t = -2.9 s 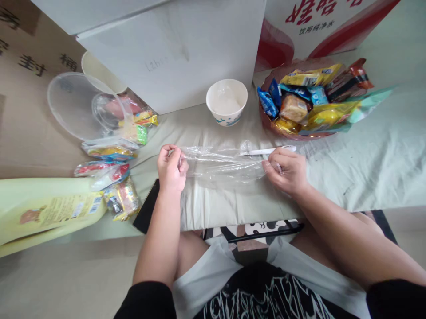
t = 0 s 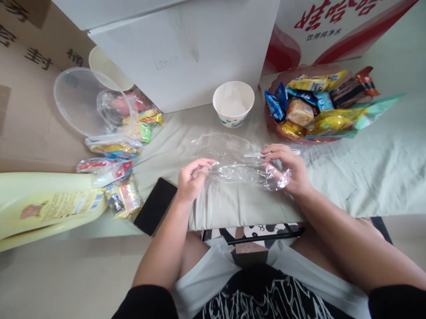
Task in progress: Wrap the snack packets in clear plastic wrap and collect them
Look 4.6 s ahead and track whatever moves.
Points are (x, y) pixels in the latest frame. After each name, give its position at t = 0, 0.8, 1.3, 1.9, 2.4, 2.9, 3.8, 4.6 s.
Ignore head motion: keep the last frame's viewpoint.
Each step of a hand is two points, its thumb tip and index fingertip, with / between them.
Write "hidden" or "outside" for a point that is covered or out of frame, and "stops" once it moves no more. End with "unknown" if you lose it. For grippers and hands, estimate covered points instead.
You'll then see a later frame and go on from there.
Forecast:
clear plastic wrap sheet: (238, 167) (236, 164) (238, 164) (228, 170) (228, 173) (242, 201) (249, 165) (245, 165)
left hand: (208, 167)/(211, 170) (207, 162)/(197, 159) (202, 156)/(198, 160) (188, 162)/(188, 169) (199, 161)/(196, 149) (221, 179)/(219, 173) (241, 181)/(249, 179) (232, 178)/(233, 181)
right hand: (262, 165)/(264, 166) (274, 154)/(268, 159) (273, 154)/(279, 169) (264, 163)/(265, 151) (260, 176)/(250, 159) (256, 203)/(249, 172) (257, 175)/(260, 175) (254, 178)/(265, 148)

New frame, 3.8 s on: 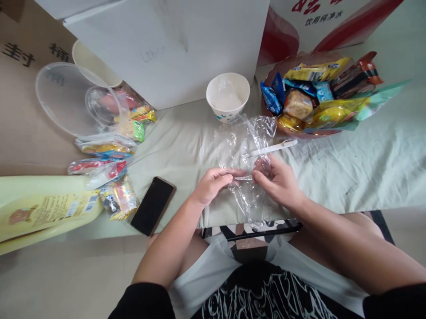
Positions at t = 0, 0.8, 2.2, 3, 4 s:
clear plastic wrap sheet: (245, 162) (241, 162) (235, 186) (235, 174) (229, 160)
left hand: (237, 179)/(246, 177) (227, 176)/(229, 179) (221, 169)/(220, 169) (216, 166)/(216, 175) (212, 159)/(205, 161)
right hand: (253, 172)/(257, 171) (251, 175)/(262, 144) (252, 174)/(255, 155) (250, 174)/(253, 150) (251, 178)/(251, 147)

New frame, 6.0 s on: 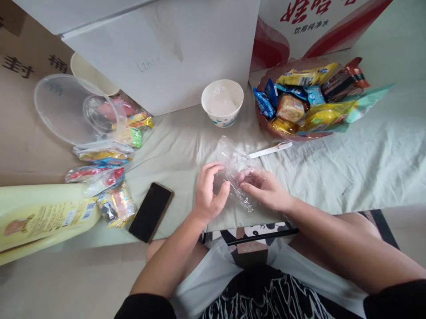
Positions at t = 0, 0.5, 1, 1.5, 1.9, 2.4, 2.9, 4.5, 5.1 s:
clear plastic wrap sheet: (236, 171) (232, 173) (236, 201) (233, 204) (232, 214) (232, 185) (235, 177) (231, 96) (231, 96)
plastic-wrapped bundle of yellow snack packets: (116, 206) (116, 206) (116, 206) (116, 206) (116, 206) (116, 206) (116, 206) (116, 206) (121, 196)
left hand: (226, 182)/(224, 170) (221, 172)/(218, 162) (229, 192)/(235, 181) (227, 188)/(231, 180) (229, 197)/(238, 188) (231, 187)/(226, 159) (225, 179)/(218, 172) (221, 73)/(217, 78) (133, 200)/(125, 191)
right hand: (239, 185)/(238, 184) (251, 166)/(248, 161) (254, 172)/(244, 163) (247, 201)/(234, 198) (245, 214)/(240, 214) (242, 183)/(248, 183) (250, 171)/(247, 164) (252, 165)/(248, 169) (244, 185)/(245, 184)

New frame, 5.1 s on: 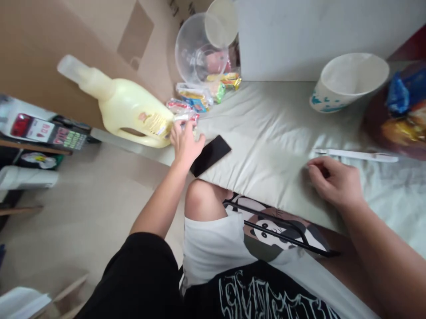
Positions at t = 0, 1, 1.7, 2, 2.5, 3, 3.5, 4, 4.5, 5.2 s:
plastic-wrapped bundle of yellow snack packets: (186, 133) (304, 140) (277, 134) (270, 139) (275, 147) (269, 157) (276, 142) (282, 155) (291, 143) (283, 145)
white utility knife: (356, 155) (356, 155) (338, 155) (326, 158) (325, 158) (315, 163) (321, 156) (333, 155) (304, 161) (301, 165)
left hand: (199, 136)/(197, 127) (286, 135)/(300, 130) (281, 142)/(280, 123) (269, 148)/(263, 131) (275, 136)/(271, 118) (281, 148)/(284, 144) (283, 141)/(287, 138) (282, 150)/(291, 146) (295, 148)/(296, 147) (285, 144)/(285, 143)
right hand: (309, 168)/(307, 169) (311, 165)/(308, 167) (325, 154)/(317, 153) (318, 154)/(312, 151) (321, 155)/(314, 149) (313, 158)/(304, 156) (323, 155)/(314, 149) (331, 153)/(319, 145) (304, 154)/(294, 153) (293, 159)/(296, 175)

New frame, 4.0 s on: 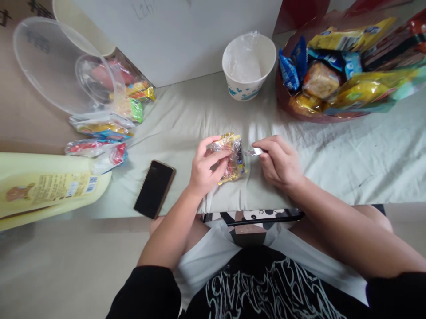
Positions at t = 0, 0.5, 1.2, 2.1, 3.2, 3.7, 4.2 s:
plastic-wrapped bundle of yellow snack packets: (230, 158) (232, 146) (227, 149) (233, 151) (230, 154) (226, 147) (226, 146)
white utility knife: (265, 151) (243, 168) (243, 171) (277, 137) (272, 136) stops
left hand: (223, 159)/(229, 153) (231, 157)/(232, 154) (222, 154)/(222, 152) (218, 146)/(206, 132) (193, 140)/(196, 143) (188, 136)/(191, 142) (197, 141)/(198, 143)
right hand: (260, 154)/(250, 147) (236, 167)/(232, 162) (232, 171)/(243, 183) (256, 154)/(253, 134) (278, 147)/(274, 148) (283, 141)/(285, 132) (280, 140)/(277, 139)

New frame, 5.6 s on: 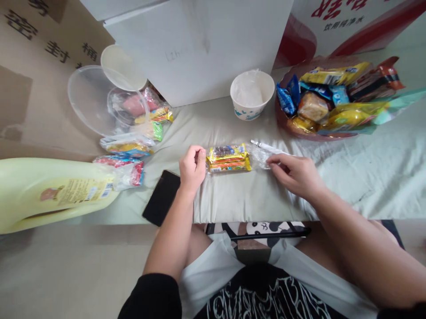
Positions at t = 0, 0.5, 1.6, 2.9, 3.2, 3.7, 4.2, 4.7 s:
plastic-wrapped bundle of yellow snack packets: (228, 159) (233, 157) (238, 153) (233, 161) (236, 162) (237, 165) (230, 171) (226, 177)
left hand: (204, 149)/(204, 155) (203, 147)/(203, 153) (222, 172)/(220, 152) (237, 174)/(230, 158) (239, 174)/(234, 155) (235, 174)/(232, 174) (221, 180)/(217, 185) (221, 199)/(205, 208)
right hand: (274, 165)/(267, 164) (286, 154)/(280, 154) (289, 154)/(281, 148) (269, 164)/(272, 170) (275, 167)/(274, 172) (273, 189)/(267, 197) (256, 180)/(255, 167) (266, 168)/(262, 171)

